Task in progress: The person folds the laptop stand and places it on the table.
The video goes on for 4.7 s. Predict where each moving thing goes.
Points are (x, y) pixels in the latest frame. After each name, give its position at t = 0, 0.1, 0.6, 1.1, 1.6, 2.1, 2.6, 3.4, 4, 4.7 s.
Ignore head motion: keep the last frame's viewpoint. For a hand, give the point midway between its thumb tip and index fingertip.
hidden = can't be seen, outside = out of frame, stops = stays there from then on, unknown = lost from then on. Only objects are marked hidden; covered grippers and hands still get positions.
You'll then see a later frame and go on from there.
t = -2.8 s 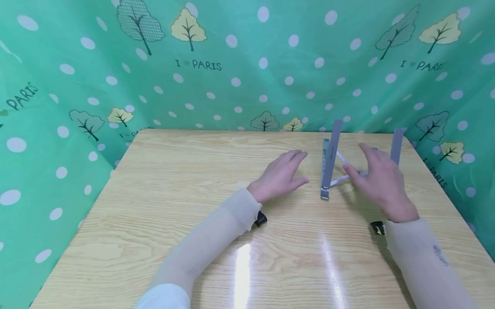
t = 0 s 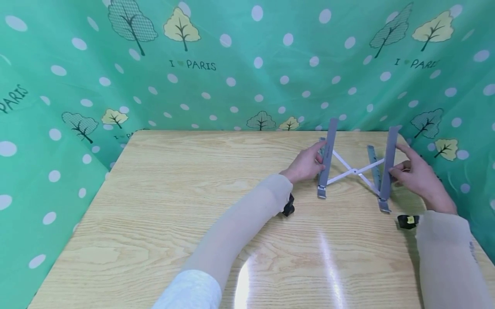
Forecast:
gray folding laptop stand: (355, 171) (355, 171) (352, 171) (348, 170) (343, 171) (339, 171) (334, 171) (329, 172) (323, 171) (318, 171)
left hand: (324, 154) (324, 154) (321, 154) (317, 153) (312, 154) (308, 154) (303, 155) (297, 156) (291, 156) (285, 157)
right hand: (394, 154) (394, 154) (391, 153) (387, 154) (382, 153) (378, 153) (373, 153) (366, 153) (361, 153) (353, 152)

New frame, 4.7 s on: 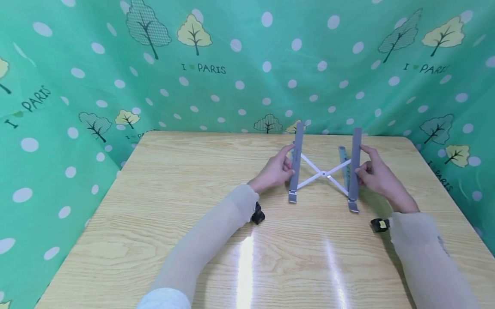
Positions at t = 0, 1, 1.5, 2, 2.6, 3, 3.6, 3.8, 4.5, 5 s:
gray folding laptop stand: (324, 173) (316, 173) (313, 173) (309, 173) (303, 173) (299, 173) (294, 174) (291, 173) (284, 174) (280, 174)
left hand: (292, 159) (284, 158) (280, 159) (277, 159) (271, 160) (266, 160) (260, 160) (258, 161) (250, 162) (246, 162)
right hand: (361, 156) (350, 155) (347, 155) (344, 154) (337, 153) (331, 153) (325, 153) (323, 153) (314, 153) (309, 153)

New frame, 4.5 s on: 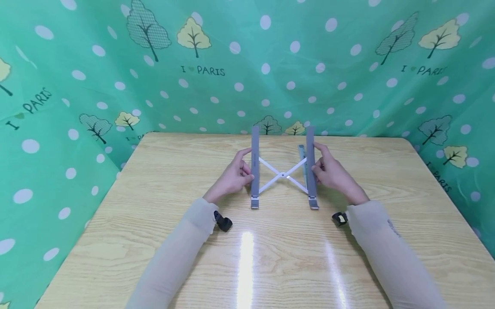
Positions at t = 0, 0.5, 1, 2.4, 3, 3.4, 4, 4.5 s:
gray folding laptop stand: (283, 175) (279, 174) (274, 176) (270, 176) stops
left hand: (249, 163) (245, 163) (239, 163) stops
right hand: (313, 154) (308, 154) (302, 154) (299, 158) (299, 158) stops

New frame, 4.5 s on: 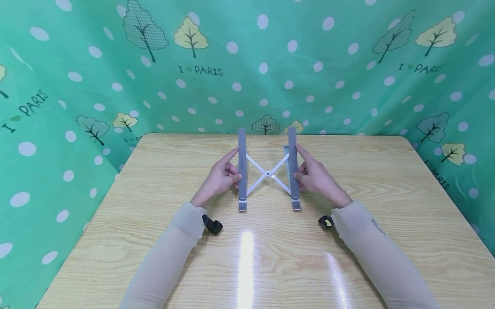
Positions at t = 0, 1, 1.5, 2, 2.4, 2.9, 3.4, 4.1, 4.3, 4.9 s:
left hand: (236, 162) (238, 163) (240, 164) (242, 165) (245, 167) (251, 170) (255, 172) stops
right hand: (294, 159) (291, 160) (290, 161) (287, 163) (283, 164) (277, 167) (272, 170) stops

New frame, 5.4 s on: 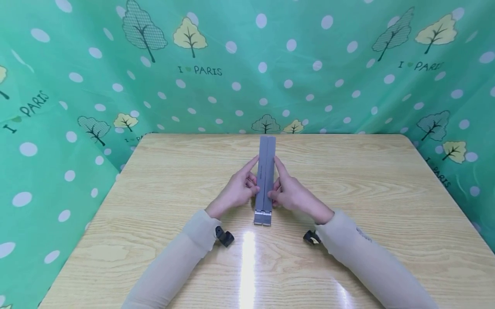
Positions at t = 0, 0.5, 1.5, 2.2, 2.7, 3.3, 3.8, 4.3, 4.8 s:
left hand: (255, 173) (258, 183) (258, 196) (256, 200) (254, 198) (248, 197) (250, 198) (251, 199) (245, 197)
right hand: (269, 174) (273, 163) (270, 157) (271, 155) (275, 155) stops

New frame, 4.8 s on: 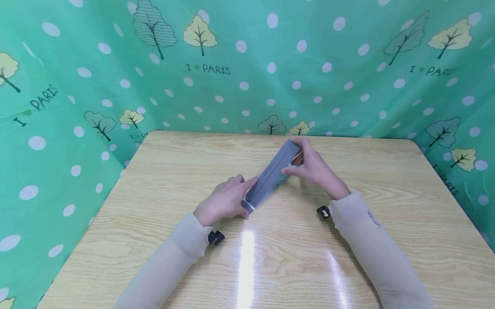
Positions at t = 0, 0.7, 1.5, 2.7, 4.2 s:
left hand: (250, 198) (241, 192) (231, 198) (229, 186) (226, 175)
right hand: (285, 155) (287, 158) (290, 150) (295, 160) (300, 164)

